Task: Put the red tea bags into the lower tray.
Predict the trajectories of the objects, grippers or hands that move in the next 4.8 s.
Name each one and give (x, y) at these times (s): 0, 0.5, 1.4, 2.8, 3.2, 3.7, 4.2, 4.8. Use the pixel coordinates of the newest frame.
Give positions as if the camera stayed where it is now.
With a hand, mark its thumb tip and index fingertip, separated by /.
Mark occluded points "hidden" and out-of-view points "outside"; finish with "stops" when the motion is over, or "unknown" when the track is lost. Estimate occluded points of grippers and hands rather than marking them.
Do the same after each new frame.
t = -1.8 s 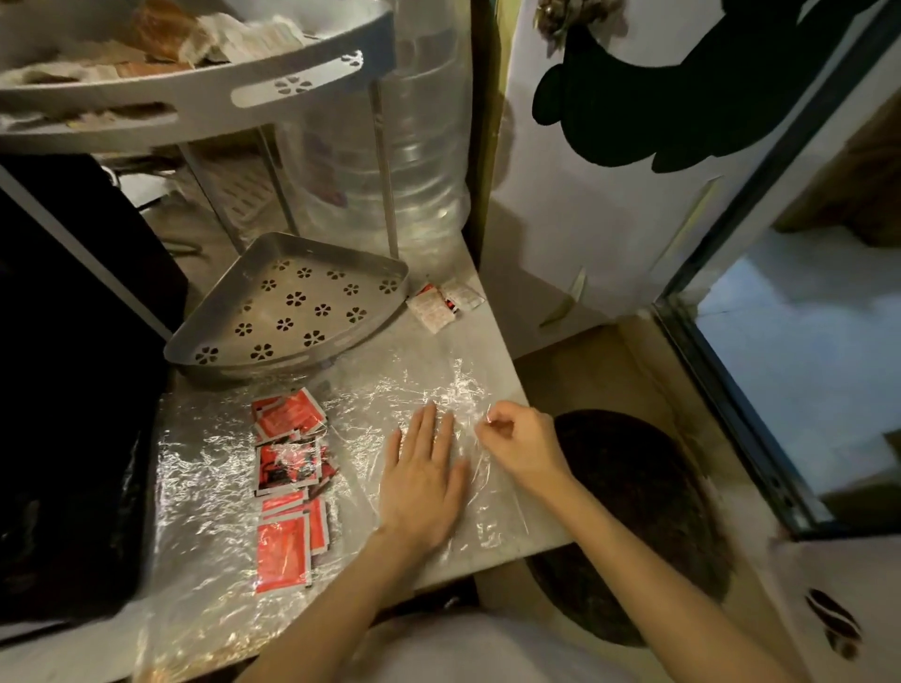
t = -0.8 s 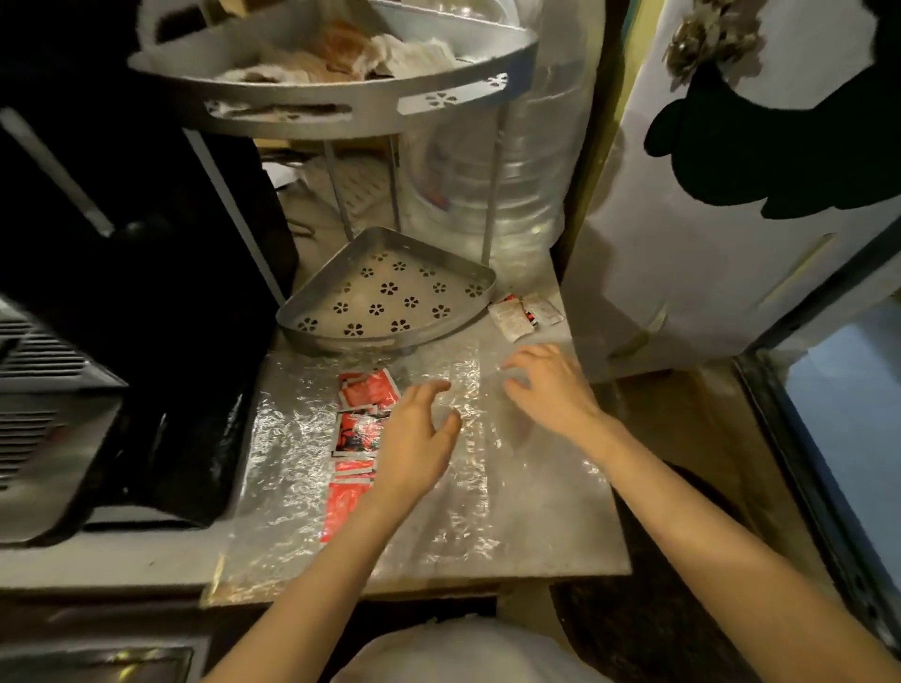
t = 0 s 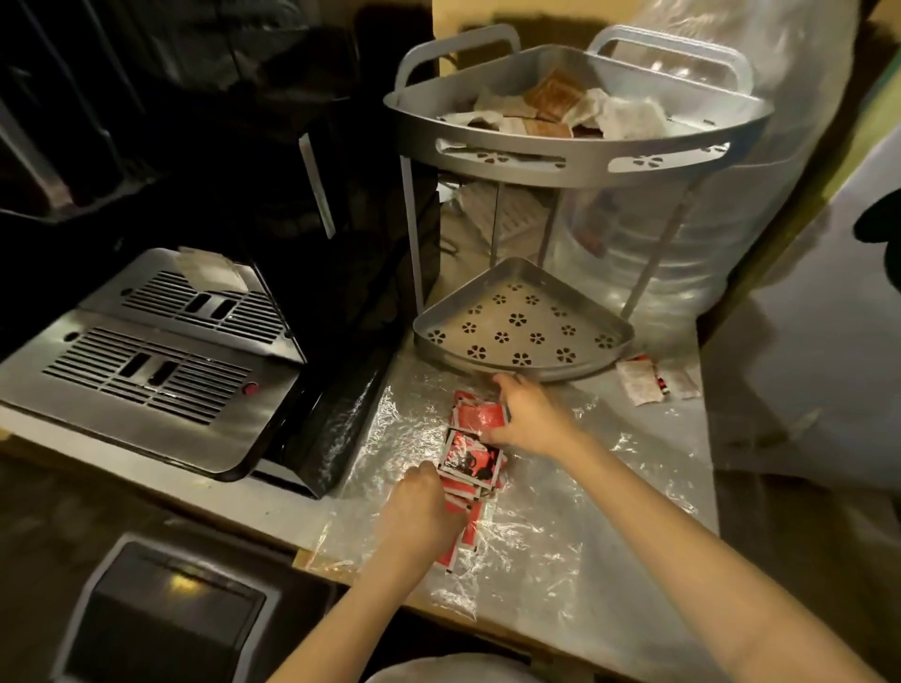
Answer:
bunch of red tea bags: (470, 465) (480, 469) (539, 408) (674, 141) (577, 237) (537, 268) (536, 258) (534, 288)
clear plastic bag: (542, 507) (575, 506) (572, 518) (641, 234) (558, 284) (536, 298) (536, 282) (529, 294)
left hand: (460, 506)/(439, 480) (469, 498)/(451, 480) (450, 346)/(519, 378) (623, 165)/(626, 89) (554, 254)/(556, 207) (518, 286)/(509, 256) (514, 209)/(514, 222) (476, 289)/(473, 285)
right hand: (482, 440)/(490, 382) (486, 445)/(490, 403) (573, 397)/(568, 395) (626, 211)/(691, 146) (585, 271)/(604, 230) (552, 290)/(565, 258) (596, 238)/(589, 234) (597, 253)/(592, 243)

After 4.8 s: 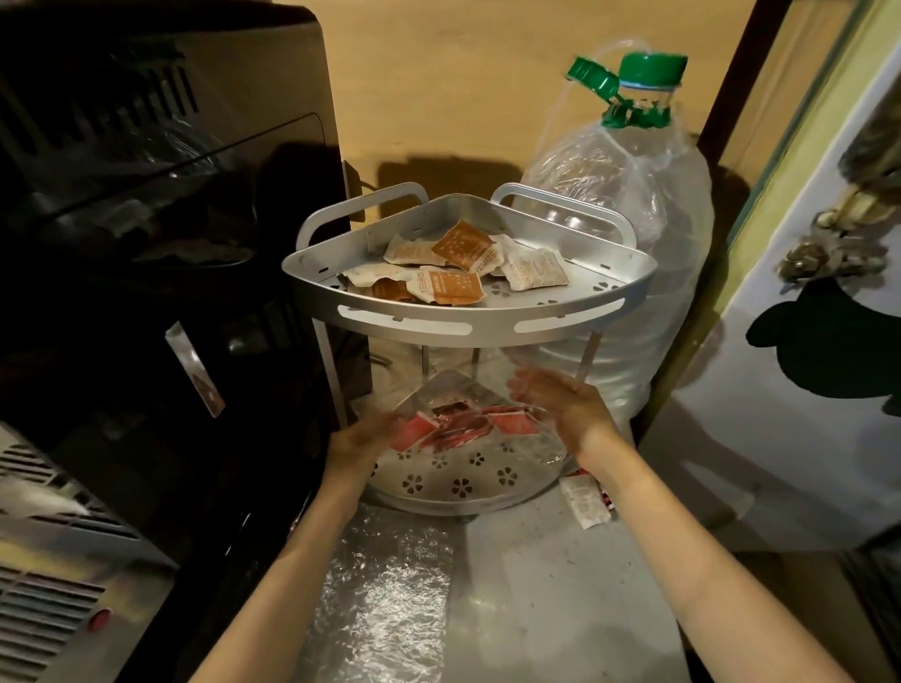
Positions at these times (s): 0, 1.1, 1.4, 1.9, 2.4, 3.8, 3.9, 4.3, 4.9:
bunch of red tea bags: (462, 427) (458, 419) (460, 445) (467, 459) (458, 427) (445, 439) stops
clear plastic bag: (458, 430) (464, 417) (463, 429) (467, 437) (464, 415) (463, 397) (461, 392) (491, 400) (533, 573)
left hand: (403, 423)/(401, 414) (397, 379)/(394, 374) (405, 421)/(398, 402) (412, 452)/(416, 447) (397, 406)/(392, 398) (396, 407)/(395, 408) (399, 401)/(395, 402) (355, 403)/(362, 399) (393, 451)/(401, 434)
right hand: (522, 380)/(517, 370) (552, 376)/(545, 373) (539, 391)/(530, 395) (531, 433)/(543, 395) (550, 388)/(540, 385) (534, 399)/(531, 397) (542, 389)/(540, 385) (593, 403)/(586, 384) (638, 445)/(633, 437)

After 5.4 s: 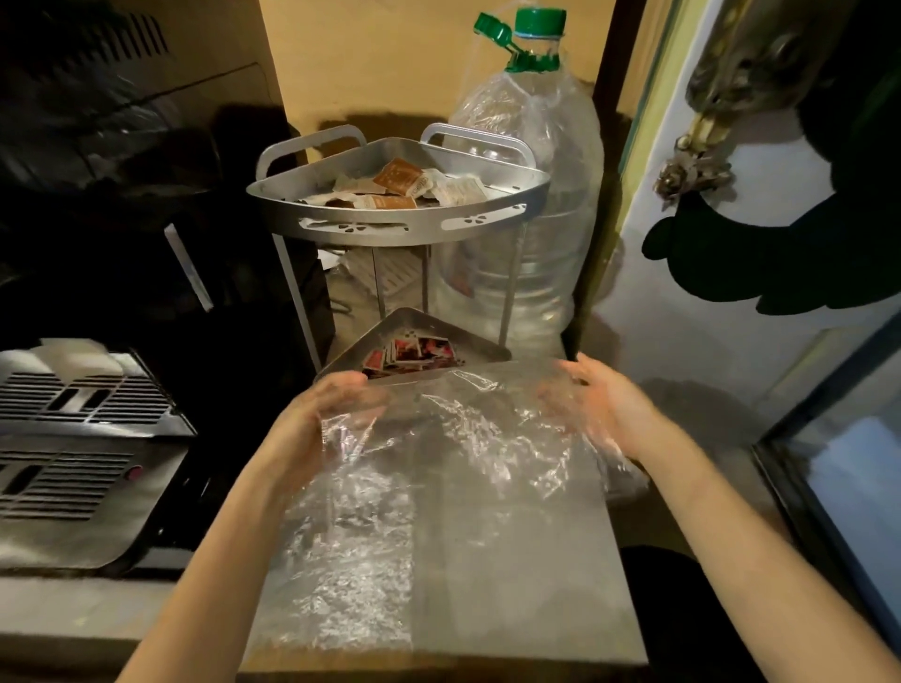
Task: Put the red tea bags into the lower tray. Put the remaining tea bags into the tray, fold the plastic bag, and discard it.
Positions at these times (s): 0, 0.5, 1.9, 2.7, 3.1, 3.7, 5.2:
clear plastic bag: (472, 437) (468, 472) (335, 512) (352, 518) (363, 423) stops
pair of white tea bags: (528, 389) (528, 389) (528, 389) (528, 389) (528, 389) (541, 391) (447, 183)
left hand: (365, 389)/(368, 382) (393, 473)/(369, 444) (367, 474)/(352, 435) (372, 480)/(358, 445) (428, 432)/(411, 423) (549, 413)/(536, 381) (431, 177)/(458, 171)
right hand: (570, 356)/(543, 366) (534, 401)/(529, 411) (366, 440)/(370, 408) (386, 485)/(384, 441) (478, 425)/(469, 400) (548, 406)/(551, 374) (473, 164)/(447, 161)

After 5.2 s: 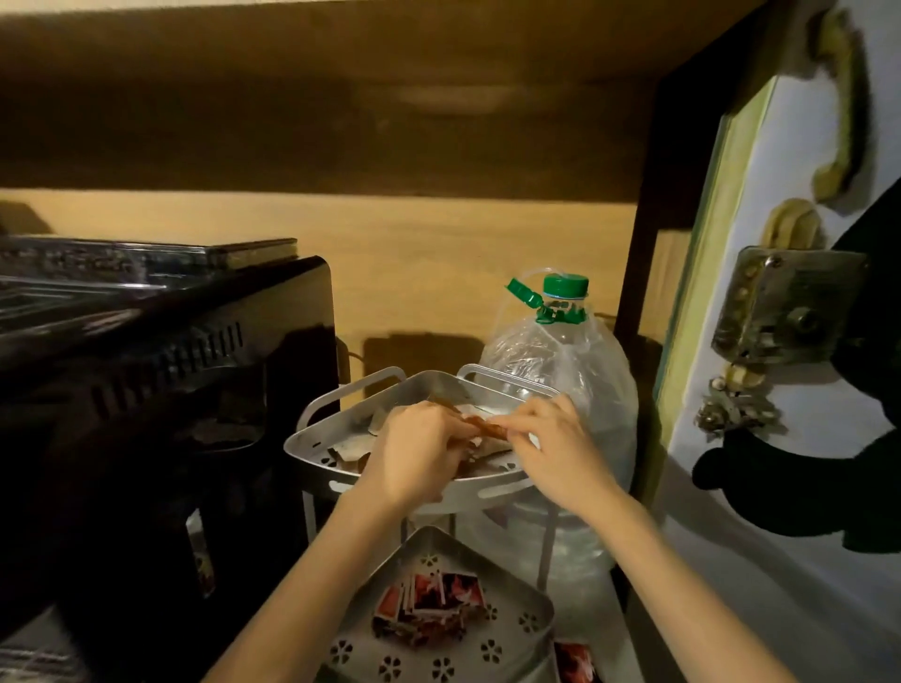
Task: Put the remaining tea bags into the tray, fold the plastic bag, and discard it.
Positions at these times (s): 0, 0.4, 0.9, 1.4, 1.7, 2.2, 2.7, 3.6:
pair of white tea bags: (483, 434) (492, 444) (471, 453) stops
red and black tea bag: (574, 662) (574, 662) (574, 662) (577, 661) (578, 659) (563, 639) (449, 639) (436, 662)
left hand: (467, 434)/(494, 425) (477, 425)/(482, 437) (616, 552)/(626, 517) outside/(580, 681) outside/(576, 649) (561, 647)/(556, 612) (432, 624)/(435, 614) outside
right hand: (510, 420)/(483, 412) (513, 428)/(511, 460) (622, 503)/(607, 477) (592, 661)/(599, 640) (587, 675)/(593, 665) (562, 638)/(563, 621) (463, 623)/(458, 608) outside

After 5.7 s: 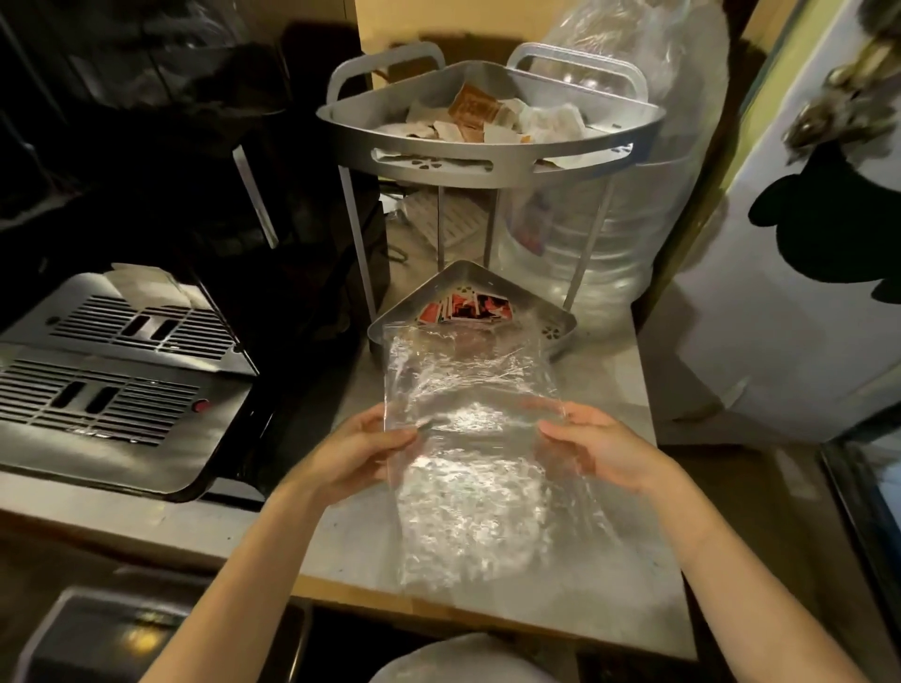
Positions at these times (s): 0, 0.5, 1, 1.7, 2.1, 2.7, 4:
clear plastic bag: (472, 458) (515, 503) (535, 543) (503, 434) (483, 463) (355, 569) outside
clear plastic bag: (472, 486) (506, 518) (526, 558) (506, 451) (477, 477) (352, 581) outside
left hand: (418, 440)/(427, 421) (423, 453)/(449, 434) (486, 494)/(507, 490) (464, 433)/(469, 401) (429, 463)/(447, 451) (304, 568)/(326, 558) outside
right hand: (536, 431)/(518, 410) (552, 392)/(545, 407) (523, 412)/(507, 408) (531, 433)/(519, 406) (498, 457)/(488, 438) (332, 553)/(335, 524) outside

